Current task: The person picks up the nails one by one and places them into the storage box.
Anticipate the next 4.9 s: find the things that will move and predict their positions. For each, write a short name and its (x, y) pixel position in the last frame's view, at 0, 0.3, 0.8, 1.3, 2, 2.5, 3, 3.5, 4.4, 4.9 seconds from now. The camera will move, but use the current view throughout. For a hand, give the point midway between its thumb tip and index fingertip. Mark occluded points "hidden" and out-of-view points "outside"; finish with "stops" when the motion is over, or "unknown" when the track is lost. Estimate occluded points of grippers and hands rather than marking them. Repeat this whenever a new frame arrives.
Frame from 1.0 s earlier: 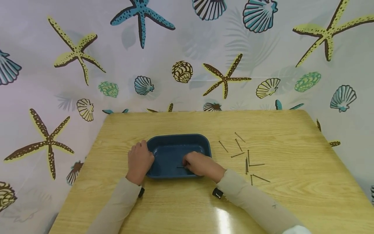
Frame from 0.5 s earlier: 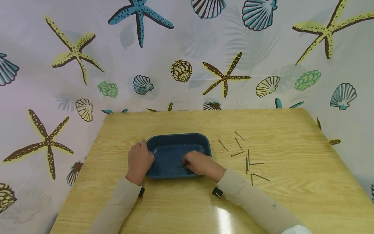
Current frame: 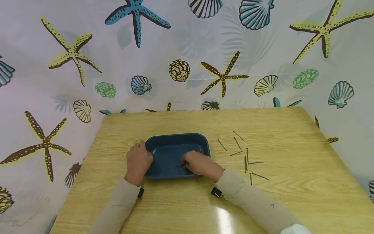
right hand: (184, 164) (182, 162) (187, 156) (217, 149) (248, 155) (256, 160) (253, 161) (253, 163) (254, 163) (247, 159)

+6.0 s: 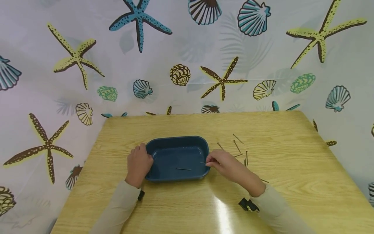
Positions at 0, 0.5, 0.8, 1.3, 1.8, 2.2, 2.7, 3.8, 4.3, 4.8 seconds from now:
metal nail: (206, 162) (193, 164) (187, 165) stops
right hand: (207, 163) (194, 163) (188, 163) (182, 163) (183, 162) (183, 162) (183, 162) (195, 148) (239, 151) (257, 169)

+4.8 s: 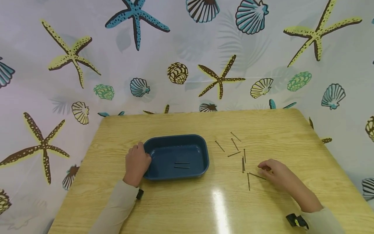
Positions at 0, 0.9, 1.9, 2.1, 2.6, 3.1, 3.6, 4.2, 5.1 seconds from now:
metal nail: (258, 176) (256, 176) (257, 174) (256, 170) (240, 162) (214, 155) (192, 158) (183, 157) (181, 159)
right hand: (255, 167) (255, 175) (254, 171) (254, 169) (239, 160) (213, 155) (193, 156) (184, 155) (181, 156)

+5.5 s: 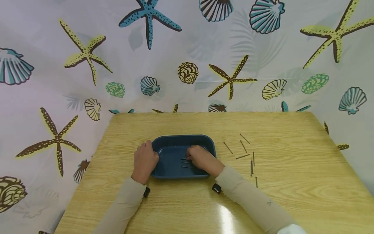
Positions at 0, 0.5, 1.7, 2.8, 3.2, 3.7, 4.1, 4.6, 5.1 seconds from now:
right hand: (188, 156) (188, 156) (187, 149) (245, 136) (251, 137) (246, 139) stops

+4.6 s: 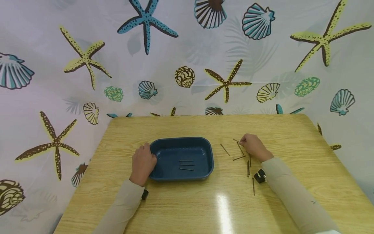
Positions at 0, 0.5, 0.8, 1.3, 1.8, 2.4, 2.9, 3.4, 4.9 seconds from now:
metal nail: (240, 142) (239, 142) (240, 142) (233, 136) (213, 141) (193, 152) (179, 163) (171, 168) (168, 173)
right hand: (239, 141) (239, 141) (240, 141) (233, 136) (215, 141) (196, 151) (182, 160) (174, 165) (170, 170)

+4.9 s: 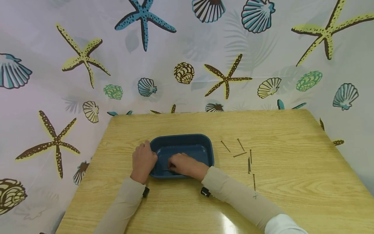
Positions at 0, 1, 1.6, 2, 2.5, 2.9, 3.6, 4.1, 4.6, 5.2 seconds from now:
metal nail: (240, 155) (240, 155) (240, 155) (240, 155) (240, 152) (239, 154) (239, 155) (239, 151) (233, 147) (211, 146)
right hand: (171, 167) (178, 156) (222, 144) (238, 144) (239, 149) (238, 152) (238, 153) (238, 151) (233, 146) (212, 146)

